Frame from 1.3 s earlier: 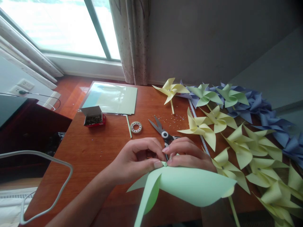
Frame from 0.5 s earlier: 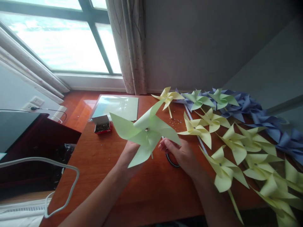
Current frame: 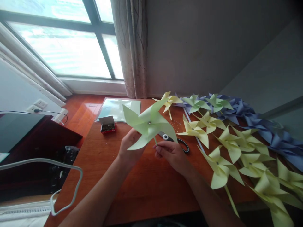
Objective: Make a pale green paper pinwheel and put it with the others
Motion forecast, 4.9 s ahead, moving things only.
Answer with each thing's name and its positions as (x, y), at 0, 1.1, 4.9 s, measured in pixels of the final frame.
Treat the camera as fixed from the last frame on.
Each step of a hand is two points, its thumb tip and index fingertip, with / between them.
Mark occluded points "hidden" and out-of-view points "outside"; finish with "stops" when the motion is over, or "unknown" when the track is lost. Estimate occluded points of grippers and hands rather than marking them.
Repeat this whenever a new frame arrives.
pale green paper pinwheel: (150, 124) (141, 129) hidden
left hand: (143, 126)/(147, 128) (152, 130)/(153, 127) (147, 131)/(147, 131)

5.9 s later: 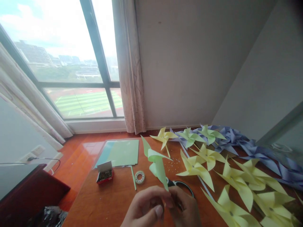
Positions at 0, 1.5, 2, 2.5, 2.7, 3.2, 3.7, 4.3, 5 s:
pale green paper pinwheel: (157, 161) (145, 168) (146, 171) (148, 176) (151, 180) (155, 181) (156, 181) (158, 181) (160, 180)
right hand: (163, 197)/(163, 203) (164, 203)/(160, 204) (164, 207)/(161, 208) (165, 204)/(162, 200) (163, 202)/(160, 196) (160, 200)/(157, 192) (164, 196)/(159, 193) (164, 194)/(161, 195) (165, 192)/(163, 196)

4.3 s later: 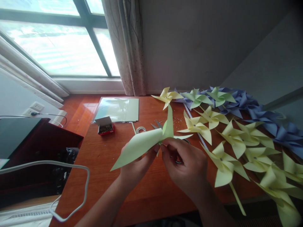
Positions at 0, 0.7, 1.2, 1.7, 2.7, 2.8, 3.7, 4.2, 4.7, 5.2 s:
pale green paper pinwheel: (159, 135) (161, 134) (161, 136) (158, 134) (153, 130) (152, 129) (139, 123) (140, 123) (143, 126) (144, 127)
left hand: (160, 148)/(156, 139) (159, 148)/(156, 140) (155, 146)/(157, 140) (153, 145)/(151, 138) (152, 138)/(150, 135) (151, 138)/(149, 135) (141, 131)/(140, 130) (142, 130)/(141, 127) (145, 134)/(142, 124) (147, 135)/(140, 123)
right hand: (166, 146)/(162, 147) (166, 145)/(164, 148) (165, 147)/(162, 149) (159, 147)/(158, 149) (157, 151)/(154, 153) (157, 152)/(154, 153) (177, 124)/(173, 121) (162, 142)/(159, 141) (156, 152)/(154, 158) (159, 151)/(155, 148)

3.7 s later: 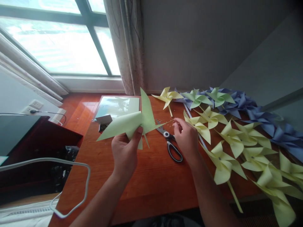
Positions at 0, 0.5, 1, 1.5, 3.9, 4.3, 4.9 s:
pale green paper pinwheel: (140, 121) (141, 122) (143, 125) (145, 125) hidden (165, 130) (178, 124)
left hand: (142, 129)/(141, 129) (143, 129)/(142, 126) (146, 132)/(143, 122) (148, 133)/(141, 121) (139, 128)/(145, 130) (156, 136)/(160, 133) (166, 149)/(170, 150)
right hand: (177, 123)/(173, 120) (162, 140)/(160, 140) (156, 150)/(154, 157) (159, 150)/(155, 146) unknown

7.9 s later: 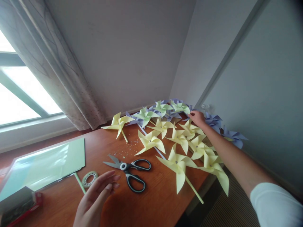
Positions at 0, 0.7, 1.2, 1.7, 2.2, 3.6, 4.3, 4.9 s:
pale green paper pinwheel: (180, 108) (185, 112) (186, 116) stops
black-handled scissors: (127, 168) (127, 168) (127, 168) (127, 168) (127, 168) (127, 168) (127, 168) (121, 179)
paper sheets in clear plastic sleeve: (46, 165) (46, 165) (46, 165) (46, 165) (46, 165) (47, 169) (50, 167) (46, 173)
left hand: (114, 185)/(114, 175) (114, 185)/(115, 176) (115, 184)/(117, 176) (113, 189)/(119, 182) (112, 191)/(119, 186) (85, 170)/(82, 166) (83, 167)/(77, 169) (83, 187)/(81, 187)
right hand: (187, 115)/(189, 113) (193, 118)/(194, 115) (202, 117)/(197, 115) (130, 177)/(125, 179) (121, 184)/(119, 190) (121, 186)/(115, 190) (120, 187)/(114, 191) (129, 182)/(126, 173)

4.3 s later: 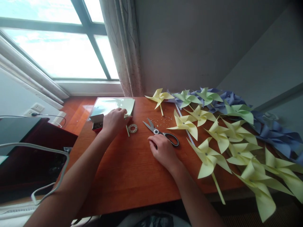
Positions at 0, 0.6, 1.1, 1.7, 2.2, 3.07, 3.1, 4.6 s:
black-handled scissors: (158, 133) (157, 135) (142, 145) (114, 145) (109, 146) stops
left hand: (130, 116)/(126, 116) (128, 128)/(126, 128) (144, 149)/(146, 140) (115, 149)/(119, 142) (151, 157)/(153, 159) (163, 165)/(162, 173) (164, 164)/(163, 171) (127, 116)/(127, 119)
right hand: (151, 142)/(146, 142) (158, 142)/(157, 135) (153, 151)/(148, 144) (151, 154)/(146, 150) (154, 150)/(150, 150) (155, 151)/(149, 165) (156, 151)/(149, 164) (158, 150)/(152, 147)

